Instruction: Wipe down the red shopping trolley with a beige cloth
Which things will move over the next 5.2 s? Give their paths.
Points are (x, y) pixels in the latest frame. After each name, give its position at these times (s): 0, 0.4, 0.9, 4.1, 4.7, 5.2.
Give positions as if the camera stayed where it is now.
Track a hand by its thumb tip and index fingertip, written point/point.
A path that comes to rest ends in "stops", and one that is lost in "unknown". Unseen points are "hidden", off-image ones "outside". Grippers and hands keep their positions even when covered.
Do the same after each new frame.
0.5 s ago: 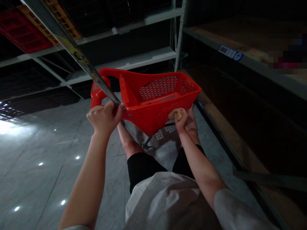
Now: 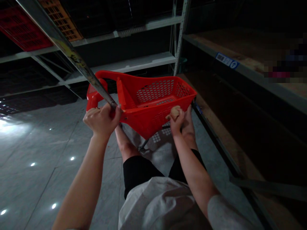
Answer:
red shopping trolley: (145, 103) (143, 105) (136, 109) (140, 107) (140, 107) (141, 99)
beige cloth: (159, 120) (143, 121) (196, 99) (164, 126) (155, 120) (142, 112)
left hand: (118, 106)/(112, 114) (114, 107)/(109, 115) (110, 110)/(105, 119) (128, 110)/(119, 113) (128, 109)/(120, 113) (126, 112)/(122, 112)

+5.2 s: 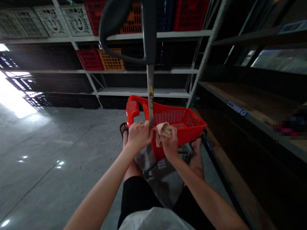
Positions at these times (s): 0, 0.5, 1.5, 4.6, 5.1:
red shopping trolley: (166, 121) (165, 128) (164, 128) (166, 122) (166, 122)
beige cloth: (164, 132) (156, 81) (169, 81) (179, 83) (182, 130)
left hand: (152, 129)/(147, 128) (157, 129)/(154, 129) (160, 130)/(156, 131) (164, 123)/(161, 131) (157, 115)/(159, 124)
right hand: (160, 135)/(163, 130) (155, 89)/(164, 69) (150, 88)/(153, 87) (183, 61)/(179, 60) (182, 123)/(180, 122)

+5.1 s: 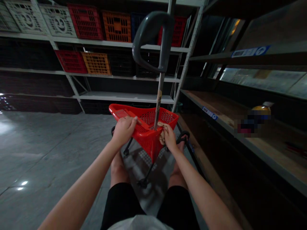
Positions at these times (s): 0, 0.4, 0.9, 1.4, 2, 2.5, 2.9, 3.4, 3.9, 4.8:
red shopping trolley: (146, 127) (145, 125) (149, 129) (147, 128) (148, 126) (148, 124) (149, 124) (153, 127) (157, 128) (158, 128)
beige cloth: (163, 134) (164, 134) (167, 134) (164, 130) (161, 126) (178, 122) (166, 128) (170, 123) (166, 136) (169, 148)
left hand: (137, 120)/(140, 128) (134, 121)/(138, 131) (139, 121)/(144, 124) (135, 119)/(129, 127) (136, 122)/(132, 127) (139, 122)/(135, 127) (145, 123)/(139, 126) (146, 131)/(143, 140) (156, 135)/(159, 140) (166, 148)/(172, 139)

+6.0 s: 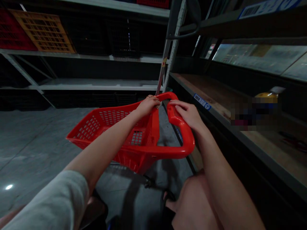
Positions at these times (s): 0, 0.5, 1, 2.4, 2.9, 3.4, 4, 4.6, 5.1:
red shopping trolley: (133, 134) (132, 130) (131, 128) (136, 132) (137, 134) (135, 129) (136, 127) stops
beige cloth: (167, 155) (181, 149) (193, 143) (145, 156) (160, 140) (155, 131) (148, 129) (125, 138) (151, 138)
left hand: (158, 107)/(161, 107) (161, 111)/(166, 112) (188, 144)/(196, 132) (153, 161)/(156, 159) (163, 147)/(168, 142) (153, 138)/(158, 132) (147, 138)/(150, 132) (124, 142)/(127, 136) (150, 144)/(155, 138)
right hand: (176, 106)/(169, 104) (176, 113)/(167, 113) (178, 108)/(171, 109) (174, 132)/(169, 129) (180, 130)/(169, 127) (178, 128)/(170, 125) (162, 130)/(158, 122) (160, 130)/(157, 125) (166, 128)/(161, 125)

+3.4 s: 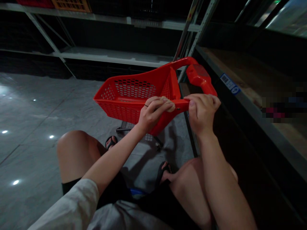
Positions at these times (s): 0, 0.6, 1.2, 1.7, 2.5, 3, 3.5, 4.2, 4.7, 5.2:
red shopping trolley: (146, 98) (147, 96) (148, 98) (148, 98) (150, 97) (150, 97) (155, 99) (159, 95) (157, 95) hidden
beige cloth: (166, 104) (159, 101) (135, 106) (161, 111) (174, 113) (163, 114) (143, 111) (141, 115) (166, 103) (142, 112)
left hand: (162, 111)/(169, 106) (156, 109)/(161, 104) (134, 110)/(137, 106) (159, 116)/(165, 111) (170, 118)/(176, 114) (162, 119)/(166, 115) (141, 110)/(147, 101) (138, 115)/(142, 109) (136, 114)/(133, 120) unknown
right hand: (192, 102)/(183, 100) (174, 103)/(171, 95) (171, 104)/(170, 98) (178, 102)/(174, 99) (183, 101)/(179, 99) (181, 103)/(176, 100) (185, 98)/(182, 98) (146, 121)/(142, 110) (166, 112)/(170, 107) (145, 116)/(145, 110)

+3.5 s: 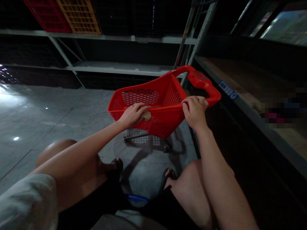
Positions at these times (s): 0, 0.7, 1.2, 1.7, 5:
beige cloth: (145, 116) (143, 119) (167, 108) (145, 116) (171, 126)
left hand: (144, 115)/(149, 106) (140, 120)/(144, 114) (139, 118)/(136, 124) unknown
right hand: (184, 103)/(181, 103) (148, 125)/(144, 115) (167, 116)/(170, 112) (147, 120)/(147, 115) (171, 122)/(173, 124)

